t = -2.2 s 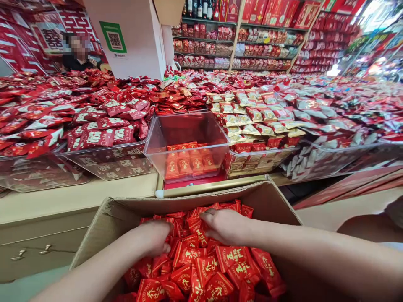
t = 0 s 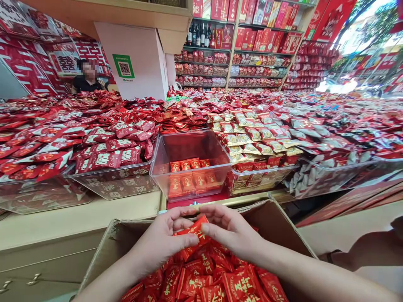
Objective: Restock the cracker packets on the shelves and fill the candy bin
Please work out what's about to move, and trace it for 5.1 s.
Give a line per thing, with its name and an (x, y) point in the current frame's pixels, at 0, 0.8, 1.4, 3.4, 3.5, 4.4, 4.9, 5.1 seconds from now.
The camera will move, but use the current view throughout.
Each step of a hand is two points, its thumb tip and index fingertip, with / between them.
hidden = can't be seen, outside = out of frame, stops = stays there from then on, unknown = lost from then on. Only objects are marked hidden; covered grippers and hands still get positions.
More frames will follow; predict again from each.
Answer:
red candy packet with gold lettering: hidden hidden hidden hidden hidden (198, 235) (193, 184) (186, 207)
left hand: (202, 238)/(198, 213) (204, 242)/(209, 229) (205, 251)/(211, 224) unknown
right hand: (201, 232)/(197, 214) (200, 231)/(208, 228) (206, 226)/(209, 223) (172, 165)/(171, 158) (167, 156)/(167, 151) (202, 258)/(196, 241) (204, 180)/(207, 191) (195, 206)/(202, 212)

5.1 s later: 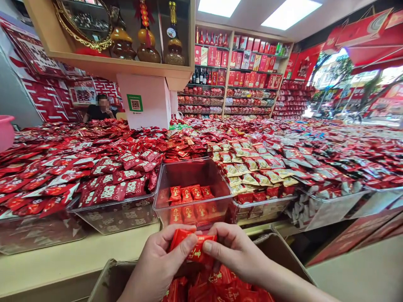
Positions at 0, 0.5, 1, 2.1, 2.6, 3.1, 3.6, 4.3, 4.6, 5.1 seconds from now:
red candy packet with gold lettering: (193, 247) (198, 255) (194, 240) hidden hidden hidden hidden hidden hidden hidden
red candy packet with gold lettering: hidden hidden hidden hidden hidden hidden hidden (224, 255) (218, 274) (220, 261)
left hand: (201, 238)/(198, 230) (196, 233)/(199, 234) (191, 231)/(183, 216) (177, 249)/(181, 244) (178, 248)/(182, 244) (181, 252)/(186, 254) unknown
right hand: (203, 246)/(209, 252) (207, 250)/(215, 262) (217, 255)/(202, 252) (187, 192)/(186, 192) (190, 206)/(190, 198) (180, 195)/(181, 193) outside (229, 261)/(226, 247) (219, 291)/(215, 242) (223, 268)/(219, 253)

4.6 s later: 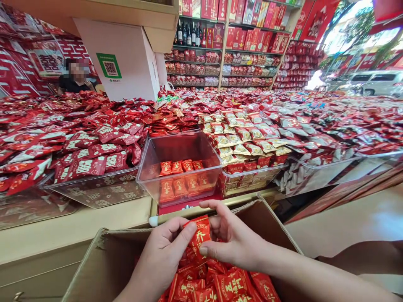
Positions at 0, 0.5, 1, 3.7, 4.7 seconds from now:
red candy packet with gold lettering: (200, 237) (202, 227) (193, 232) hidden hidden
left hand: (199, 224)/(200, 236) (206, 242)/(209, 219) (206, 237)/(210, 228) (200, 296)/(187, 294) (200, 224)/(198, 226)
right hand: (199, 252)/(199, 210) (203, 233)/(202, 220) (203, 239)/(201, 217) (196, 242)/(192, 246) (215, 225)/(223, 230)

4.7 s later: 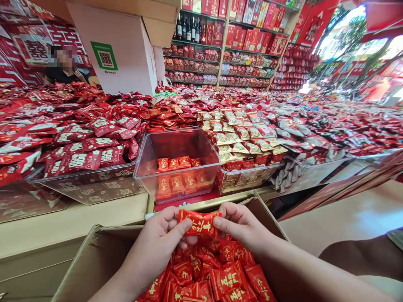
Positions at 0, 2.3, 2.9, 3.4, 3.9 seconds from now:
red candy packet with gold lettering: hidden hidden (198, 227) (199, 223) (198, 218)
left hand: (198, 221)/(196, 223) (180, 240)/(179, 243) (199, 230)/(194, 227) (200, 231)/(202, 219) (201, 227)/(203, 214)
right hand: (214, 222)/(221, 227) (207, 276)/(207, 276) (197, 233)/(198, 228) (201, 218)/(200, 228) (200, 221)/(197, 219)

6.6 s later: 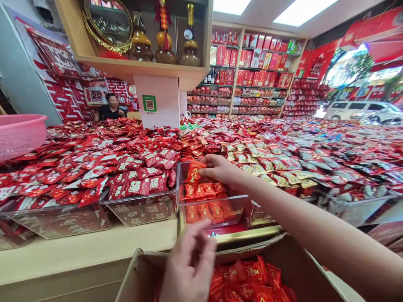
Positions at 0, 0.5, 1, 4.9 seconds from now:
red candy packet with gold lettering: (195, 173) (233, 232) (239, 235) hidden
left hand: (214, 236)/(211, 218) (218, 234)/(209, 226) (224, 234)/(216, 228) (246, 265)/(235, 259)
right hand: (195, 176)/(200, 171) (237, 209)/(238, 216) (242, 210)/(250, 221) (241, 273)/(235, 260)

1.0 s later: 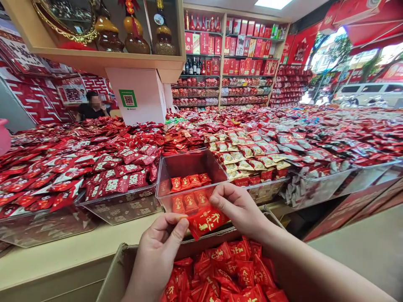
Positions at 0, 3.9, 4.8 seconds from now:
red candy packet with gold lettering: hidden (202, 245) (214, 245)
left hand: (192, 222)/(188, 218) (218, 247)/(211, 244) (207, 230)/(202, 236)
right hand: (208, 197)/(219, 207) (212, 255)/(209, 244) (219, 242)/(227, 240)

